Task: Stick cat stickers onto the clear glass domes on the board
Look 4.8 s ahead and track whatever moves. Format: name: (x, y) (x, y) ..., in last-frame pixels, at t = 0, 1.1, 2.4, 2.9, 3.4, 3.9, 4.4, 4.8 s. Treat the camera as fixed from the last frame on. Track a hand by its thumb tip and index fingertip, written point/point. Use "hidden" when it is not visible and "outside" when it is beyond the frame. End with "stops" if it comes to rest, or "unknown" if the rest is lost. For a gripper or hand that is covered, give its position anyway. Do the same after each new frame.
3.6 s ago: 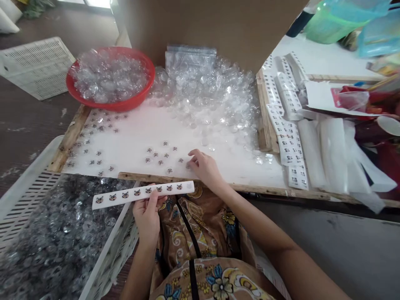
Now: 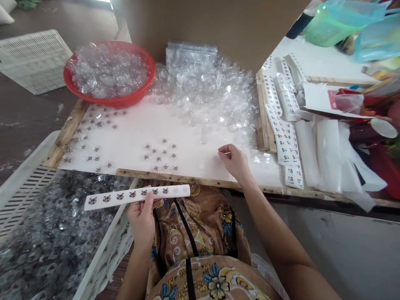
right hand: (217, 153)/(217, 153) (200, 147)/(195, 140) (219, 159)/(216, 151) (210, 152)/(207, 146) (213, 146)/(207, 145) (216, 166)/(212, 164) (229, 171)/(215, 168) (216, 160)/(211, 157)

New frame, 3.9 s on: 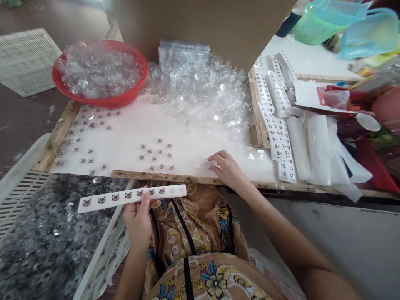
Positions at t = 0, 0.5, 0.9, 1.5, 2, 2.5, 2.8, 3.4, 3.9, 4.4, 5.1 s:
white cat sticker strip: (132, 196) (128, 195) (132, 192) (136, 198) (133, 192) (135, 191) (140, 194) (143, 189) (143, 192) (141, 190) (141, 194)
left hand: (147, 193)/(145, 188) (144, 192)/(142, 187) (148, 190)/(145, 184) (158, 193)/(156, 187) (148, 189)/(146, 184) (150, 188)/(148, 184) (154, 192)/(153, 186) (150, 188)/(154, 183) (151, 191)/(155, 186) (148, 189)/(152, 184) (149, 193)/(153, 188)
right hand: (212, 164)/(207, 163) (224, 168)/(210, 166) (211, 158)/(206, 155) (173, 187)/(171, 190) (196, 161)/(199, 163) (190, 163)/(189, 164) (178, 166)/(174, 164) (206, 160)/(209, 164) (210, 164)/(212, 166) (208, 164)/(207, 161) (208, 165)/(208, 166)

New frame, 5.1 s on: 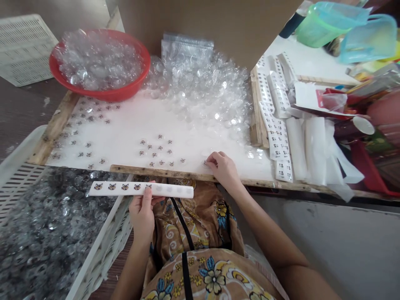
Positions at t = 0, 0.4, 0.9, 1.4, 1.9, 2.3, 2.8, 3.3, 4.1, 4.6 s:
white cat sticker strip: (141, 189) (141, 187) (142, 186) (141, 188) (140, 187) (140, 186) (142, 187) (145, 186) (149, 185) (149, 185)
clear glass dome with cat sticker: (206, 163) (206, 164) (206, 165) (206, 165) (204, 166) (204, 166) (180, 165) stops
right hand: (209, 162)/(208, 164) (208, 163)/(207, 166) (210, 165)/(208, 167) (210, 167)/(208, 168) (209, 166)/(209, 169) (209, 166)/(209, 168) (192, 163)/(189, 161) (163, 184)/(158, 184) (207, 151)/(210, 154) (199, 155)/(198, 156)

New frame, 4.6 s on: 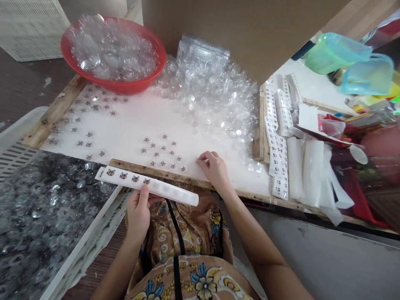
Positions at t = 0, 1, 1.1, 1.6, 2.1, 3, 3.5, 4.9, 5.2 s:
white cat sticker strip: (149, 184) (154, 184) (154, 185) (156, 186) (162, 186) (160, 187) (158, 187) (148, 192) (139, 193)
left hand: (146, 186)/(153, 188) (166, 190)/(164, 189) (166, 191)/(163, 190) (166, 192)/(164, 191) (173, 191)/(171, 191) (169, 191)/(168, 192) (167, 191)/(165, 192) (155, 194)/(155, 195) (148, 195)/(147, 196)
right hand: (201, 161)/(200, 161) (209, 157)/(210, 159) (219, 153)/(221, 156) (216, 157)/(216, 159) (180, 168)/(178, 166) (197, 143)/(199, 146) (196, 146)/(197, 148) (129, 161)/(118, 137) (107, 152)/(89, 139)

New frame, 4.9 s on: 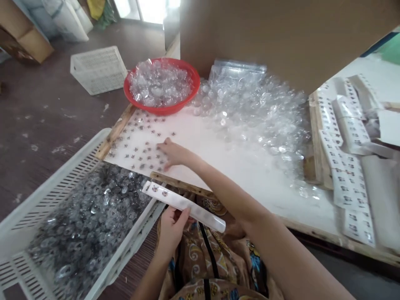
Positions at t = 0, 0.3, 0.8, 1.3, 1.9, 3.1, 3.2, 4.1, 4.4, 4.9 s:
white cat sticker strip: (184, 205) (176, 204) (192, 202) (195, 200) (192, 200) (191, 199) (192, 199) (199, 202) (197, 199) (199, 203)
left hand: (190, 208)/(189, 209) (185, 208)/(182, 208) (202, 207)/(197, 206) (204, 205)/(199, 204) (202, 204)/(198, 204) (199, 203)/(196, 203) (199, 203)/(197, 203) (208, 208)/(203, 208) (212, 211)/(205, 211) (210, 211)/(205, 217)
right hand: (166, 173)/(158, 151) (150, 164)/(138, 152) (231, 142)/(234, 129) (233, 161)/(227, 157) (228, 186)/(222, 183) (232, 159)/(226, 158) (232, 160)/(227, 159) (233, 177)/(232, 171) (187, 192)/(186, 188) (195, 193)/(199, 193)

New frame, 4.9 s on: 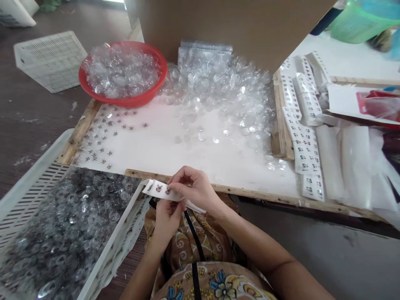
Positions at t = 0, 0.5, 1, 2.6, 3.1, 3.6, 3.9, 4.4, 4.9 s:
white cat sticker strip: (176, 194) (173, 189) (175, 191) (170, 195) (174, 196) (161, 187) (164, 189) (169, 196) (168, 194)
clear glass dome with cat sticker: hidden hidden (217, 157) hidden hidden (157, 167) stops
left hand: (186, 201)/(183, 206) (184, 199)/(183, 200) (185, 196)/(183, 198) (178, 198)/(174, 201) (182, 204)/(179, 206) (170, 187)/(176, 192) (176, 197)/(173, 194) (179, 201)/(177, 201) (179, 199)/(177, 199)
right hand: (166, 186)/(172, 185) (176, 183)/(175, 187) (220, 155)/(223, 157) (143, 184)/(148, 181) (150, 187)/(154, 180) (156, 181)/(160, 182) (194, 139)/(197, 140) (201, 143)/(204, 144) (193, 154)/(194, 154)

